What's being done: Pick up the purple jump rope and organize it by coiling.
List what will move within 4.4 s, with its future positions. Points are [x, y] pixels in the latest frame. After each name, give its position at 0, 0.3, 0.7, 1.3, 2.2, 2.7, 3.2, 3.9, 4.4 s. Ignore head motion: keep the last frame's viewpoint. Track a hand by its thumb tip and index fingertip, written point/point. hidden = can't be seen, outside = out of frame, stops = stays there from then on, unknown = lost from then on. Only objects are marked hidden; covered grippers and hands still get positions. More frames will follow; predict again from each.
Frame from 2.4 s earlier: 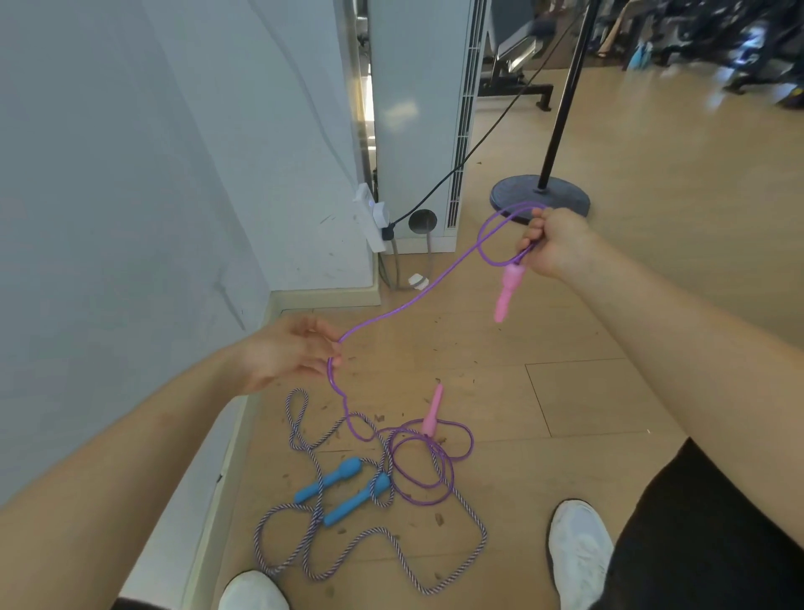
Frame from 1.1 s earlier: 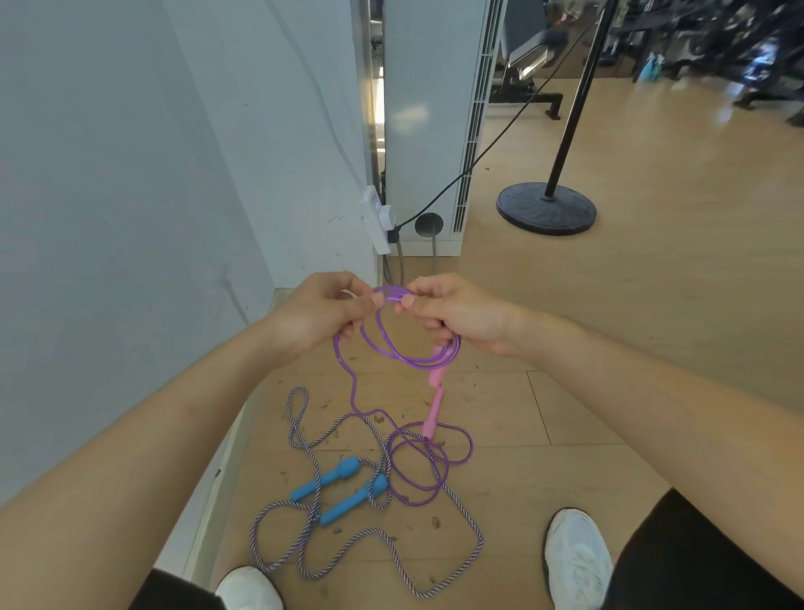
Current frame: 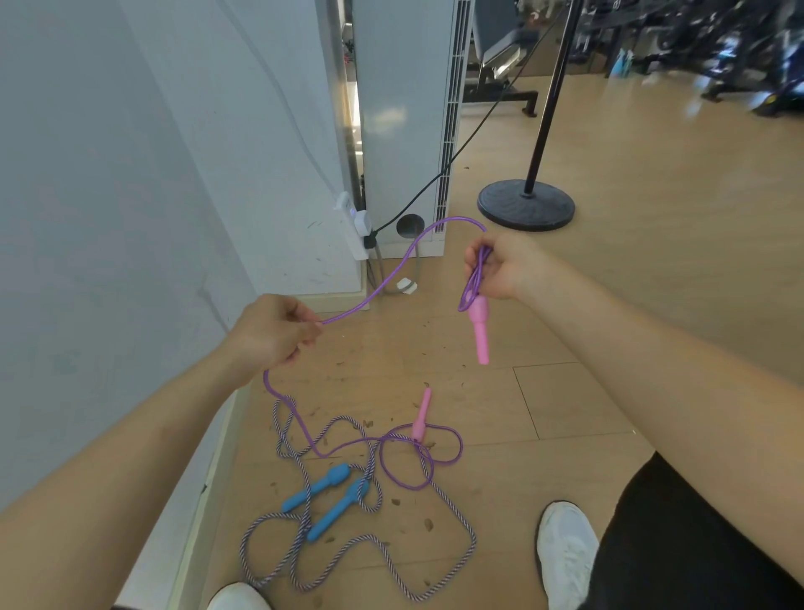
purple jump rope with pink handles: [383, 284] [394, 320] [390, 361] [382, 380] [456, 323] [384, 373] [375, 368] [467, 288] [436, 315]
left hand: [315, 328]/[315, 330] [333, 338]/[328, 348] [356, 343]/[350, 353] [355, 337]/[343, 336] [328, 333]/[317, 341] [372, 318]/[353, 331] [344, 286]/[321, 307] [290, 304]/[279, 314] [340, 368]/[326, 377]
right hand: [475, 247]/[471, 247] [434, 256]/[427, 265] [367, 309]/[367, 330] [362, 326]/[369, 344] [469, 287]/[461, 279] [366, 322]/[359, 334] [358, 317]/[358, 318] [493, 265]/[491, 256] [425, 278]/[426, 281]

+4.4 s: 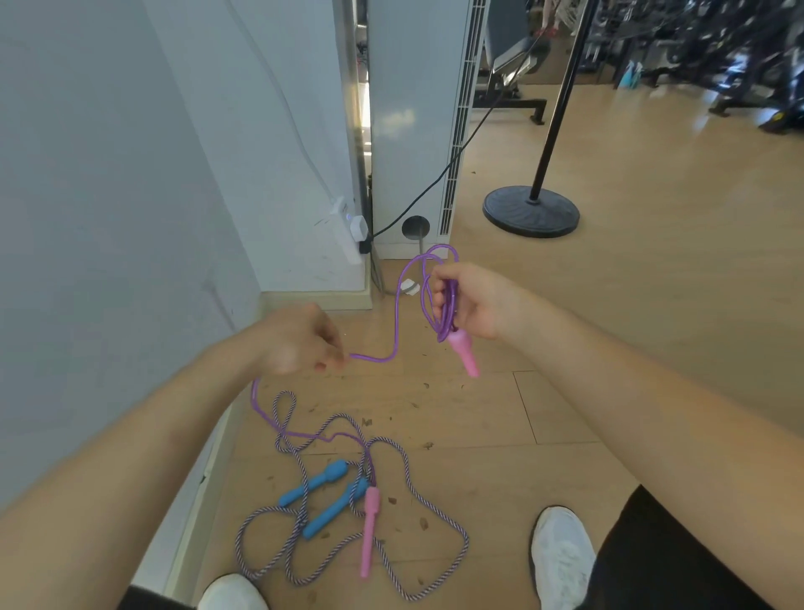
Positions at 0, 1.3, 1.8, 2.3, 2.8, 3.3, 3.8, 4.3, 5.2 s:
purple jump rope with pink handles: [442, 314] [452, 283] [450, 298] [399, 331] [386, 356] [416, 273] [393, 331] [367, 278] [391, 325]
left hand: [345, 363]/[332, 372] [310, 342]/[302, 349] [329, 303]/[313, 316] [380, 316]/[369, 343] [372, 288]/[354, 330] [349, 287]/[346, 300] [370, 269]/[371, 293] [323, 223]/[347, 240] [375, 271]/[374, 297]
right hand: [432, 278]/[433, 281] [480, 249]/[489, 252] [455, 265]/[459, 272] [385, 303]/[376, 311] [373, 325]/[369, 316] [435, 234]/[448, 241] [389, 283]/[380, 290] [379, 329]/[358, 333] [367, 360]/[344, 365]

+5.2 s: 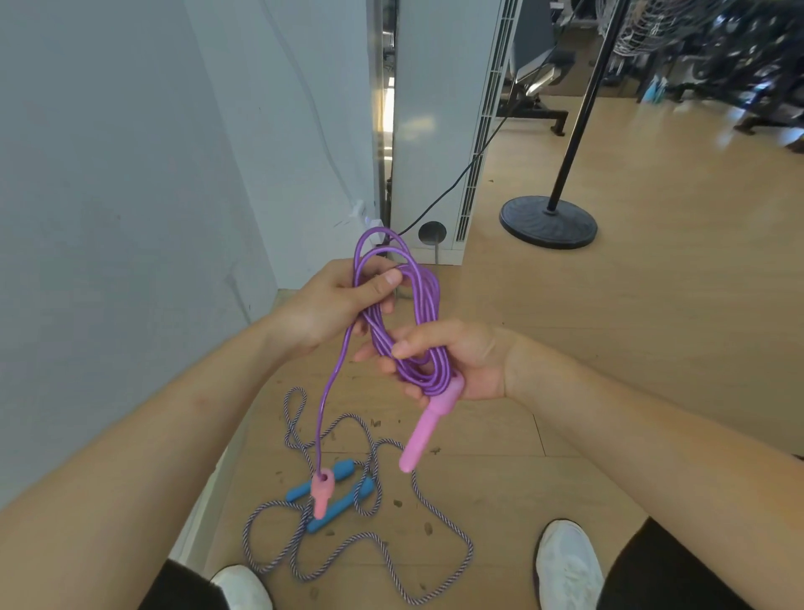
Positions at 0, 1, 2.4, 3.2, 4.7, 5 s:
purple jump rope with pink handles: [412, 327] [456, 275] [489, 268] [426, 417] [424, 336] [423, 331]
left hand: [399, 274]/[397, 299] [388, 322]/[378, 361] [412, 343]/[414, 362] [424, 326]/[397, 337] [407, 334]/[424, 322] [404, 315]/[416, 315]
right hand: [389, 360]/[364, 364] [426, 305]/[460, 317] [470, 302]/[462, 297] [455, 463]/[466, 457] [440, 354]/[417, 347] [436, 347]/[405, 325]

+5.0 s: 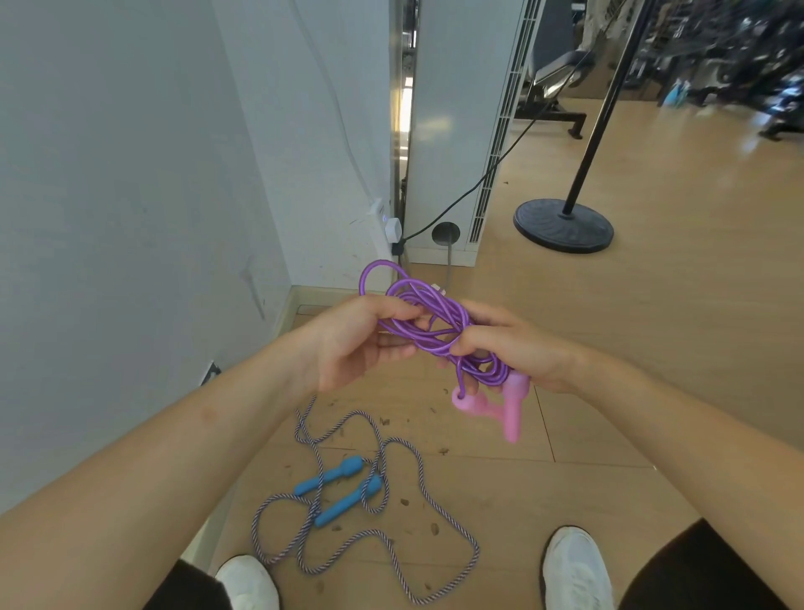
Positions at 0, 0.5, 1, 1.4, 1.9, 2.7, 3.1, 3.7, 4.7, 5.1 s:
purple jump rope with pink handles: [440, 330] [445, 329] [446, 310] [487, 265] [465, 302] [423, 313] [423, 309] [436, 322] [440, 317] [436, 302]
left hand: [421, 313]/[434, 314] [425, 296]/[430, 310] [433, 273]/[441, 302] [433, 369]/[430, 365] [350, 252]/[358, 257] [400, 258]/[396, 246] [405, 254]/[397, 249] [431, 300]/[432, 300] [435, 362]/[434, 279] [439, 325]/[418, 247]
right hand: [452, 346]/[422, 323] [456, 352]/[435, 332] [439, 315]/[438, 321] [489, 269]/[487, 278] [474, 310]/[484, 318] [423, 321]/[409, 302] [429, 323]/[408, 294] [416, 336]/[416, 320] [424, 311]/[425, 311] [431, 282]/[418, 288]

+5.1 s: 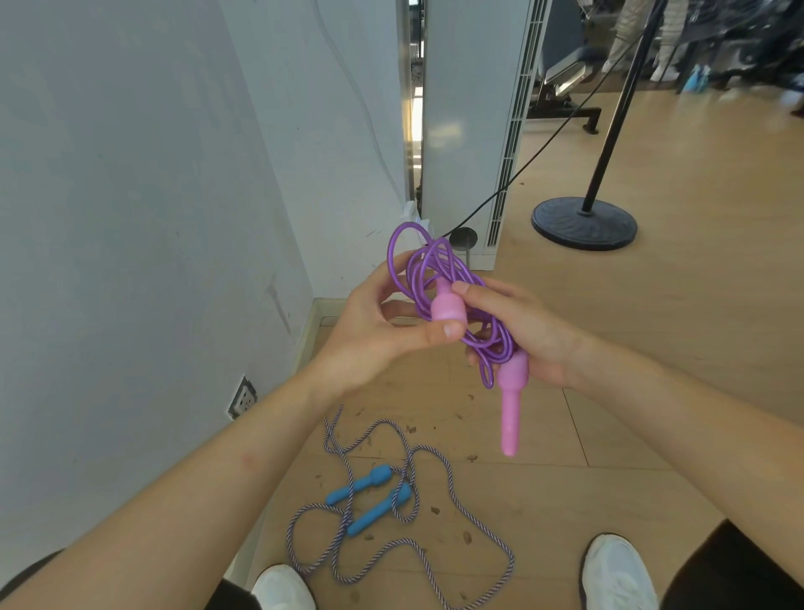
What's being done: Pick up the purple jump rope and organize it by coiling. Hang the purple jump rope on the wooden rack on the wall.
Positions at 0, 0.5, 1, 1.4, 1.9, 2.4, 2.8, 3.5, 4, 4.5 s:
purple jump rope with pink handles: [457, 309] [450, 300] [447, 305] [435, 323] [425, 317] [409, 320] [410, 359] [409, 319] [323, 220] outside
left hand: [462, 333]/[437, 257] [443, 308]/[433, 277] [437, 299]/[428, 283] [424, 309]/[416, 292] [396, 282]/[404, 264] [377, 256]/[379, 252] [417, 294]/[424, 283] [371, 244]/[400, 270] [265, 101]/[269, 112] unknown
right hand: [452, 290]/[439, 297] [445, 321]/[432, 282] [435, 319]/[430, 300] [441, 372]/[420, 292] [466, 311]/[456, 323] [473, 310]/[468, 324] [429, 321]/[416, 297] [432, 270]/[415, 271] [348, 155]/[325, 155] outside

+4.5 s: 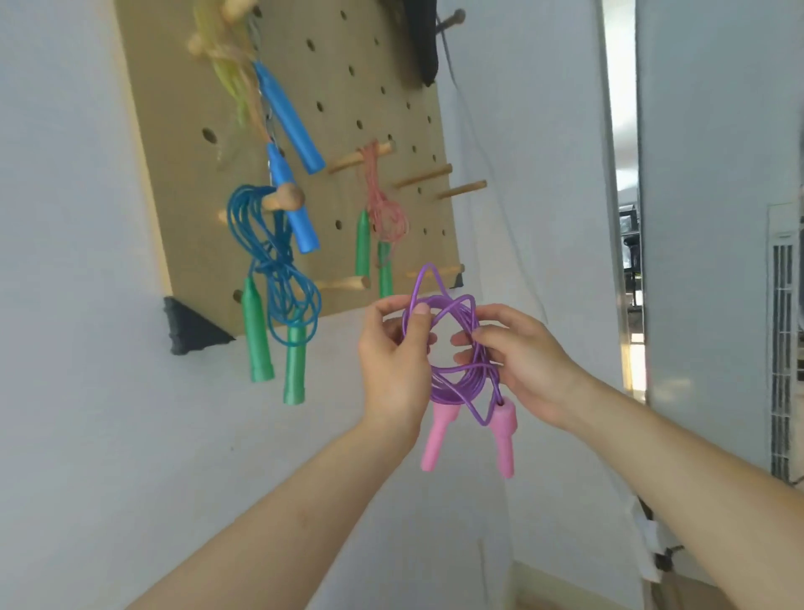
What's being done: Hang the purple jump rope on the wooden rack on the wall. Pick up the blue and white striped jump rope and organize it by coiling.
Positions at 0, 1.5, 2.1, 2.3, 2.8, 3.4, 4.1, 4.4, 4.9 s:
purple jump rope with pink handles: [457, 370] [352, 367] [352, 367] [352, 367] [352, 367] [352, 367] hidden hidden hidden
left hand: [421, 307]/[415, 305] outside outside outside outside outside outside [595, 592]/outside outside
right hand: [477, 335]/[460, 320] outside outside outside outside outside outside outside outside

